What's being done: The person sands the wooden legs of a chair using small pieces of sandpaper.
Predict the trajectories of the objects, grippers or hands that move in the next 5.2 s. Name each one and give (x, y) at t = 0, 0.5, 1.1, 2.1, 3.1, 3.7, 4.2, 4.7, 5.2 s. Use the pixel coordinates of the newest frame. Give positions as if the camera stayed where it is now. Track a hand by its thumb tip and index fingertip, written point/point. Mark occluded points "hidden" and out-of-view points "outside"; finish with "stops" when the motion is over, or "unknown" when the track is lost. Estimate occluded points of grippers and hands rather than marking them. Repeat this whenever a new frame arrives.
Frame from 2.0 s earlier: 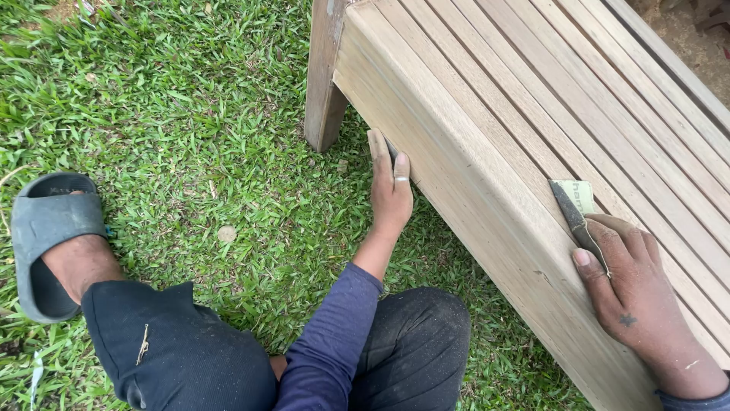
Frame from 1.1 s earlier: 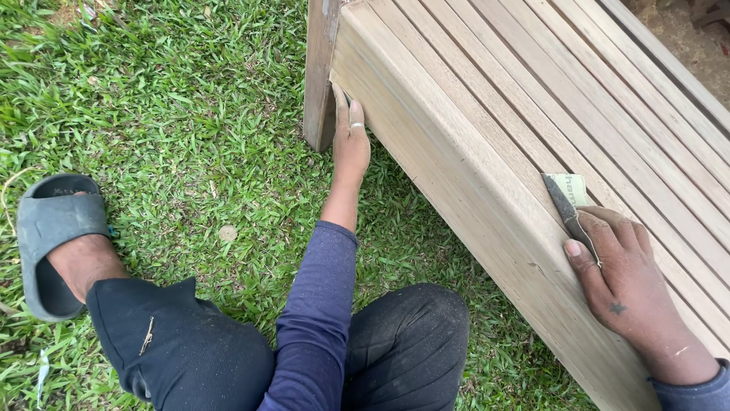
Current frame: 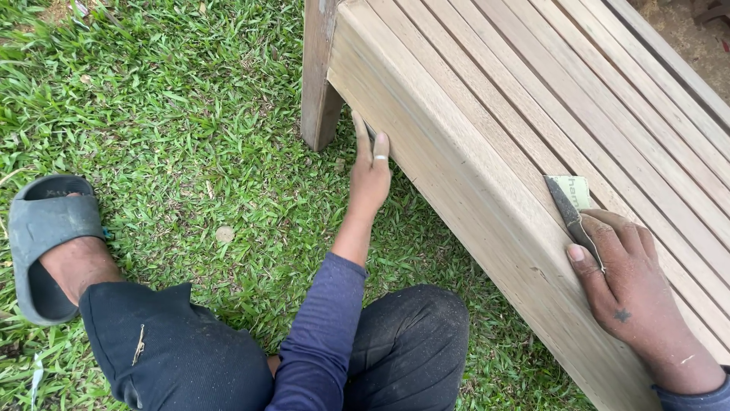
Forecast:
small dark folded sandpaper: (371, 136) (369, 137) (431, 205) (467, 217) (432, 142) (424, 102) (443, 151) (387, 84) (388, 103)
folded sandpaper with pale green printed backing: (571, 207) (569, 208) (573, 205) (576, 207) (574, 209) (576, 212) (579, 214) (589, 245) (560, 206)
left hand: (379, 133)/(352, 111) (380, 136)/(351, 111) (443, 201)/(404, 169) (488, 233)/(451, 183) (456, 148)/(414, 96) (444, 116)/(416, 68) (457, 165)/(428, 117) (408, 93)/(370, 61) (403, 110)/(369, 79)
right hand: (572, 252)/(581, 219) (569, 251)/(578, 221) (575, 250)/(581, 219) (576, 252)/(586, 219) (575, 256)/(585, 222) (578, 258)/(585, 226) (586, 258)/(591, 228) (610, 285)/(593, 255) unknown

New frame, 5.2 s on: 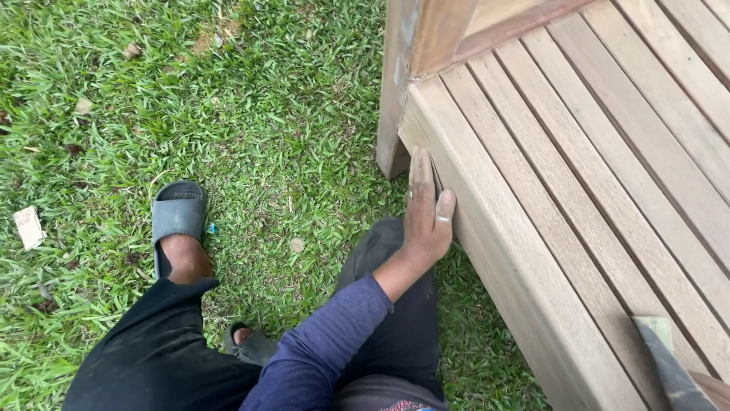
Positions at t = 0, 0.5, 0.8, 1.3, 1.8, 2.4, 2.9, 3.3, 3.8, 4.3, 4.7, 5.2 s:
small dark folded sandpaper: (435, 177) hidden hidden hidden hidden hidden hidden hidden (366, 128) (359, 135) (361, 153) (367, 158)
folded sandpaper with pale green printed backing: (636, 317) (578, 255) (533, 206) (526, 223) (524, 218) (526, 233) (551, 235) (551, 250) (539, 245) (523, 236) (514, 232) (515, 234)
left hand: (448, 188)/(420, 149) (434, 92)/(404, 43) (414, 99)/(387, 66) (399, 105)/(375, 74) (391, 96)/(369, 71) (393, 101)/(366, 68) (403, 88)/(374, 50) (389, 101)/(370, 83) (379, 119)/(368, 111) (372, 128)/(363, 117) (374, 149)/(364, 142) (373, 151)/(368, 146)

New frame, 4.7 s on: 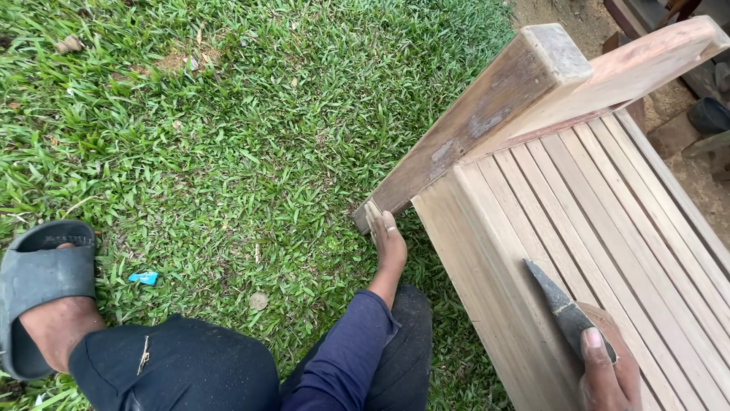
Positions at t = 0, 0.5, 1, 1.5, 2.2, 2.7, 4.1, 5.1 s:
small dark folded sandpaper: (372, 210) (373, 214) (369, 210) (391, 192) hidden hidden (529, 100) (515, 100)
left hand: (391, 209)/(371, 199) (385, 210)/(371, 202) (380, 202)/(367, 195) (413, 191)/(391, 175) (520, 152)/(480, 103) (554, 114)/(504, 55) (543, 154)/(531, 70) (535, 142)/(523, 61)
right hand: (593, 330)/(572, 312) (593, 330)/(570, 316) (596, 332)/(576, 318) (603, 337)/(575, 319) (604, 332)/(578, 314) (597, 333)/(569, 317) (607, 340)/(574, 321) (605, 337)/(571, 319)

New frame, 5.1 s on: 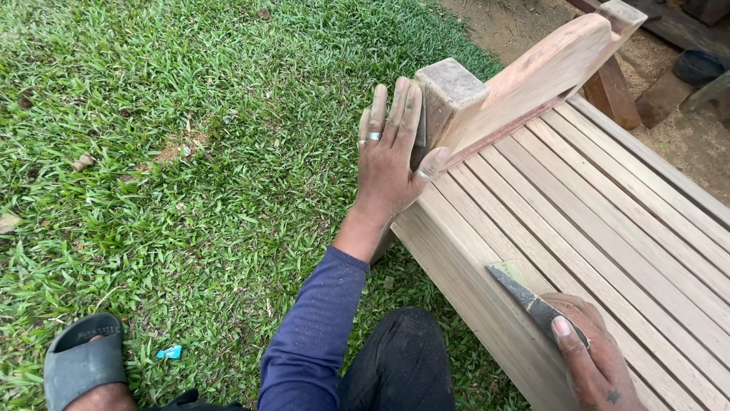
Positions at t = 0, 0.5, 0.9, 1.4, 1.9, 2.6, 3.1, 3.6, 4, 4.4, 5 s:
small dark folded sandpaper: (419, 126) (418, 131) (424, 117) (434, 132) (431, 140) (397, 185) (393, 182) (401, 168) (401, 169) (399, 165) (410, 135)
left hand: (447, 155)/(413, 94) (445, 162)/(416, 102) (457, 156)/(419, 89) (464, 175)/(435, 107) (458, 178)/(435, 119) (409, 198)/(396, 164) (406, 201)/(401, 173) (417, 192)/(409, 160) (414, 194)/(411, 163) (412, 189)/(410, 161) (417, 171)/(417, 138)
right hand: (563, 315)/(538, 305) (561, 316)/(538, 306) (560, 317)/(537, 306) (559, 315)/(535, 305) (558, 315)/(534, 304) (553, 314)/(530, 306) (554, 316)/(533, 306) (552, 315)/(532, 303) stops

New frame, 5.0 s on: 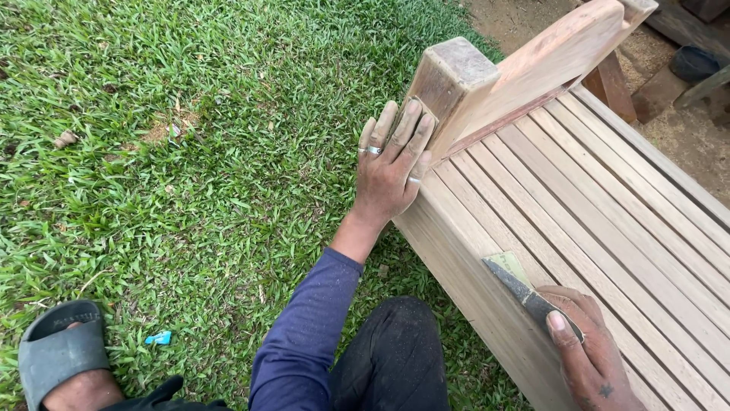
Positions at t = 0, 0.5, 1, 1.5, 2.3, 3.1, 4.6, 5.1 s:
small dark folded sandpaper: (421, 116) (421, 121) (405, 128) (384, 168) (384, 173) (397, 135) (398, 150) (393, 163)
left hand: (427, 156)/(428, 120) (436, 170)/(429, 127) (411, 163)/(409, 130) (388, 170)/(372, 147) (396, 175)/(381, 151) (404, 147)/(392, 131) (405, 160)/(386, 139) (400, 170)/(378, 149)

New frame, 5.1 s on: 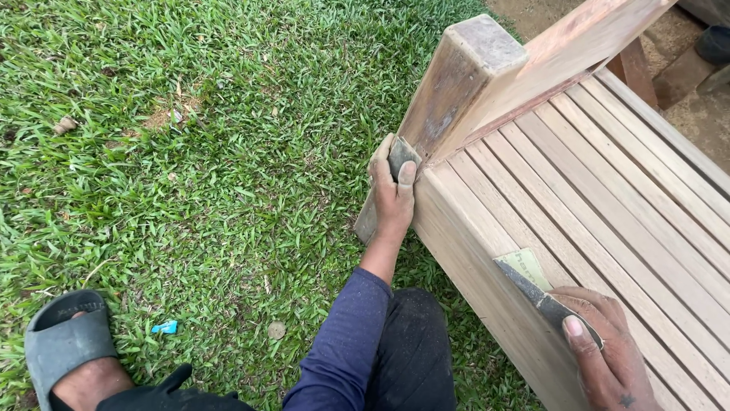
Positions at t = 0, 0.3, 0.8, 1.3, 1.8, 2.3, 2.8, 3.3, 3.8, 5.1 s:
small dark folded sandpaper: (403, 156) (393, 175) (403, 164) (400, 174) (401, 161) (400, 158) (402, 152) (398, 160) (391, 172) (394, 143)
left hand: (410, 165)/(387, 141) (402, 175)/(377, 154) (409, 170)/(381, 147) (409, 179)/(380, 158) (409, 168)/(379, 146) (409, 165)/(380, 143) (413, 159)/(381, 132) (410, 168)/(380, 143) (402, 173)/(371, 153) (406, 148)/(387, 136)

